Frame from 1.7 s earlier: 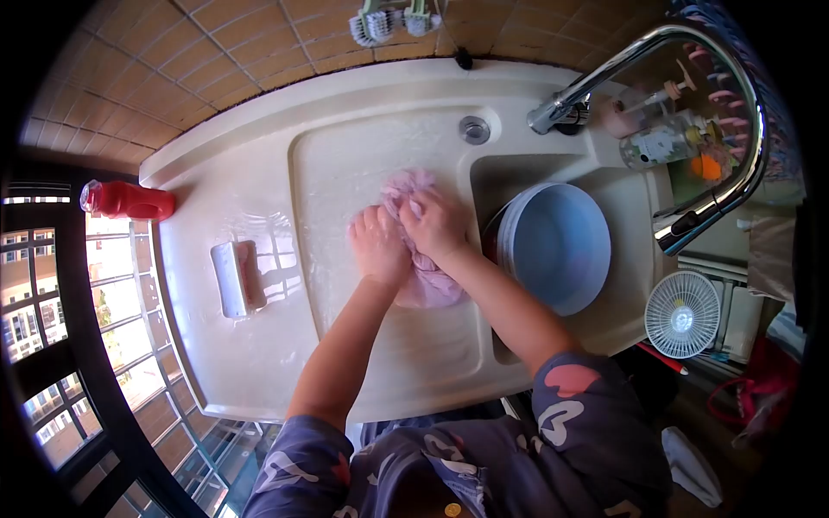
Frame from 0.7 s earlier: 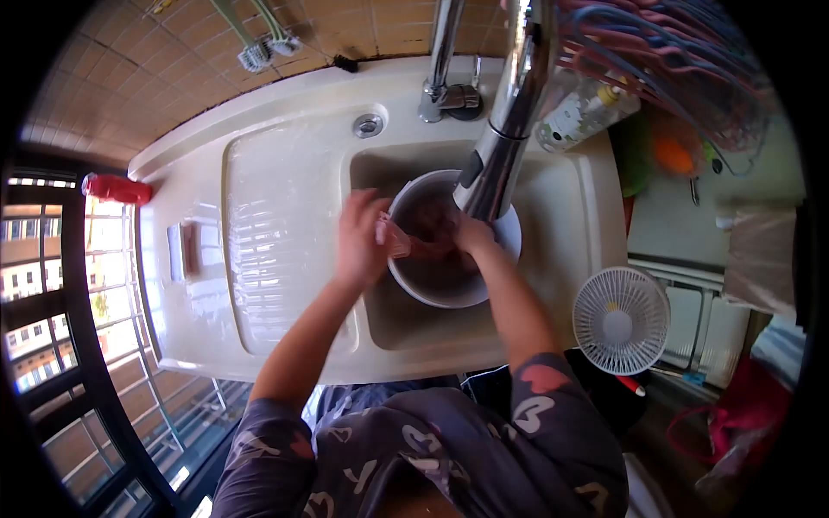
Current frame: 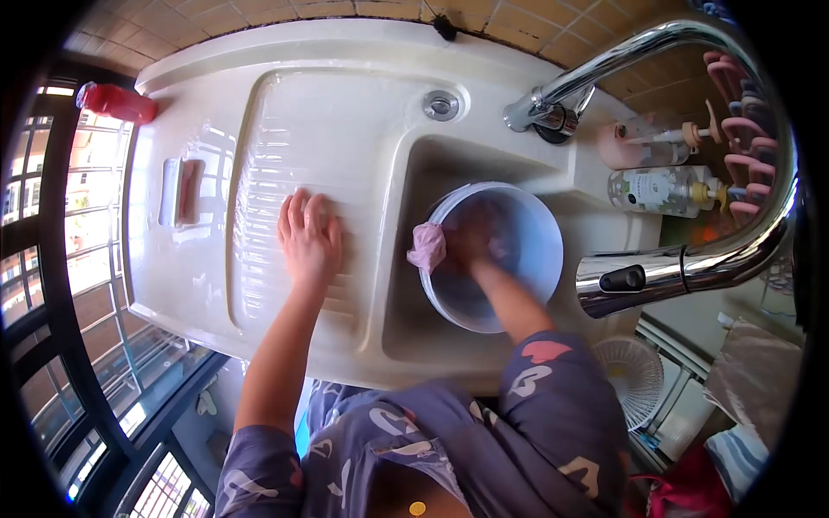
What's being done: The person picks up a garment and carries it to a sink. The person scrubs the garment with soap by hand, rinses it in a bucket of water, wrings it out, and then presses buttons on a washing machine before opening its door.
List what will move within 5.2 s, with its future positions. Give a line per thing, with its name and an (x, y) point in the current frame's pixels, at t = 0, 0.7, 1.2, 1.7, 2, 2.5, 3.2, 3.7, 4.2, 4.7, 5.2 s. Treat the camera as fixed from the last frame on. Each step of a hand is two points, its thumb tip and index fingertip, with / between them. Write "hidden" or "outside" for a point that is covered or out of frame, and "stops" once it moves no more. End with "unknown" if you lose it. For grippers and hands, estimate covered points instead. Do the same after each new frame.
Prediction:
pink garment: (453, 241) (475, 257) (466, 256) (475, 282) (469, 263) (462, 262) (476, 250) (483, 243) (475, 255) (459, 280) (481, 258)
right hand: (447, 228)/(459, 203) (543, 120)/(566, 111) (439, 255)/(437, 255) (525, 293)/(532, 274) (488, 261)/(492, 253) (458, 281)/(459, 275) (496, 242)/(510, 222) (468, 236)/(472, 212) (461, 246)/(459, 221) (466, 288)/(477, 252) (498, 266)/(503, 234)

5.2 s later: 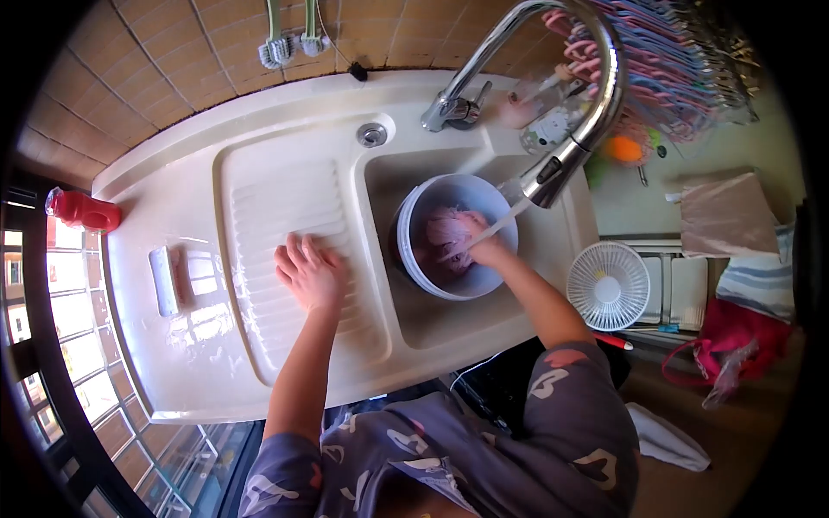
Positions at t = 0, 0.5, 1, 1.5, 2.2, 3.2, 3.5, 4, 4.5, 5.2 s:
pink garment: (449, 237) (439, 240) (448, 236) (443, 238) (436, 252) (316, 302) (313, 291) (312, 286) (312, 271) (257, 336)
left hand: (324, 252)/(305, 237) (323, 252)/(308, 232) (325, 253)/(308, 235) (324, 252)/(309, 236) (325, 253)/(309, 237) (325, 249)/(331, 215) (296, 279)/(277, 260) (294, 302)/(294, 272) (306, 309)/(301, 279) (219, 339)/(252, 298)
right hand: (465, 240)/(457, 214) (429, 240)/(424, 223) (485, 119)/(487, 117) (445, 237)/(443, 207) (432, 252)/(427, 241) (325, 340)/(299, 338) (359, 279)/(338, 264) (360, 237)/(319, 227) (328, 207)/(306, 203) (276, 359)/(266, 345)

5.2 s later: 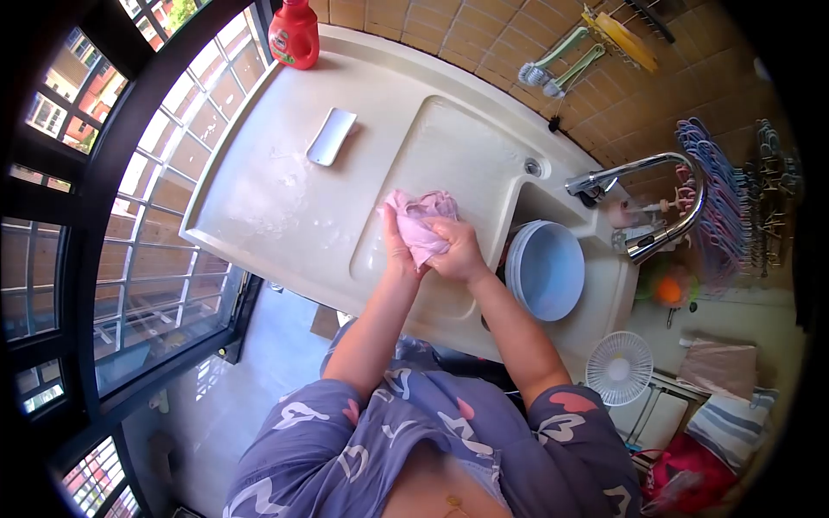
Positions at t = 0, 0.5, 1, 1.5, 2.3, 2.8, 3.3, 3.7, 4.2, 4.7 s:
pink garment: (422, 223) (395, 220) (454, 223) stops
left hand: (380, 204)/(427, 199) (384, 207)/(393, 199) (425, 224)/(420, 217) (379, 266)/(376, 236) (239, 383)/(235, 374) (262, 436)/(260, 430) (244, 428)/(241, 421) (260, 436)/(258, 429) (253, 430)/(251, 423) (259, 433)/(258, 427)
right hand: (424, 249)/(426, 234) (417, 224)/(404, 212) (486, 226)/(497, 219) (503, 271)/(512, 230) (362, 338)/(368, 340) (374, 354)/(397, 328) (353, 329)/(397, 318) (350, 325)/(393, 316) (354, 322)/(371, 312) (353, 324)/(366, 315)

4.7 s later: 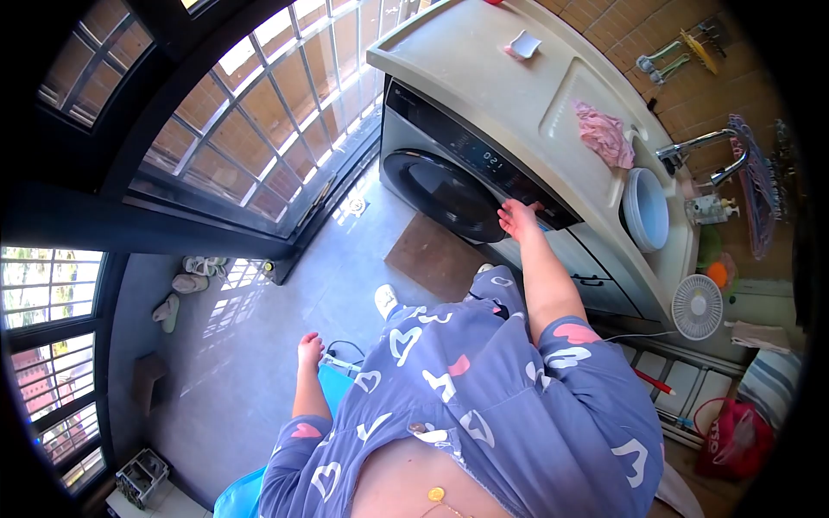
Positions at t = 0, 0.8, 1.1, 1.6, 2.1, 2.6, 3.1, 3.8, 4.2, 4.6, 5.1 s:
left hand: (320, 340)/(318, 333) (322, 339)/(319, 332) (323, 339)/(320, 332) (325, 341)/(323, 334) (327, 340)/(324, 332) (328, 339)/(325, 332) (329, 338)/(327, 331) (339, 332)/(337, 326) (363, 330)/(362, 322) (373, 335)/(372, 328) (375, 333)/(375, 327)
right hand: (507, 199)/(514, 199) (506, 197)/(509, 200) (506, 198)/(513, 199) (506, 198)/(511, 199) (505, 198)/(509, 199) (506, 199)/(510, 199) (506, 201)/(512, 200) (506, 234)/(517, 229) (510, 218)/(508, 225) stops

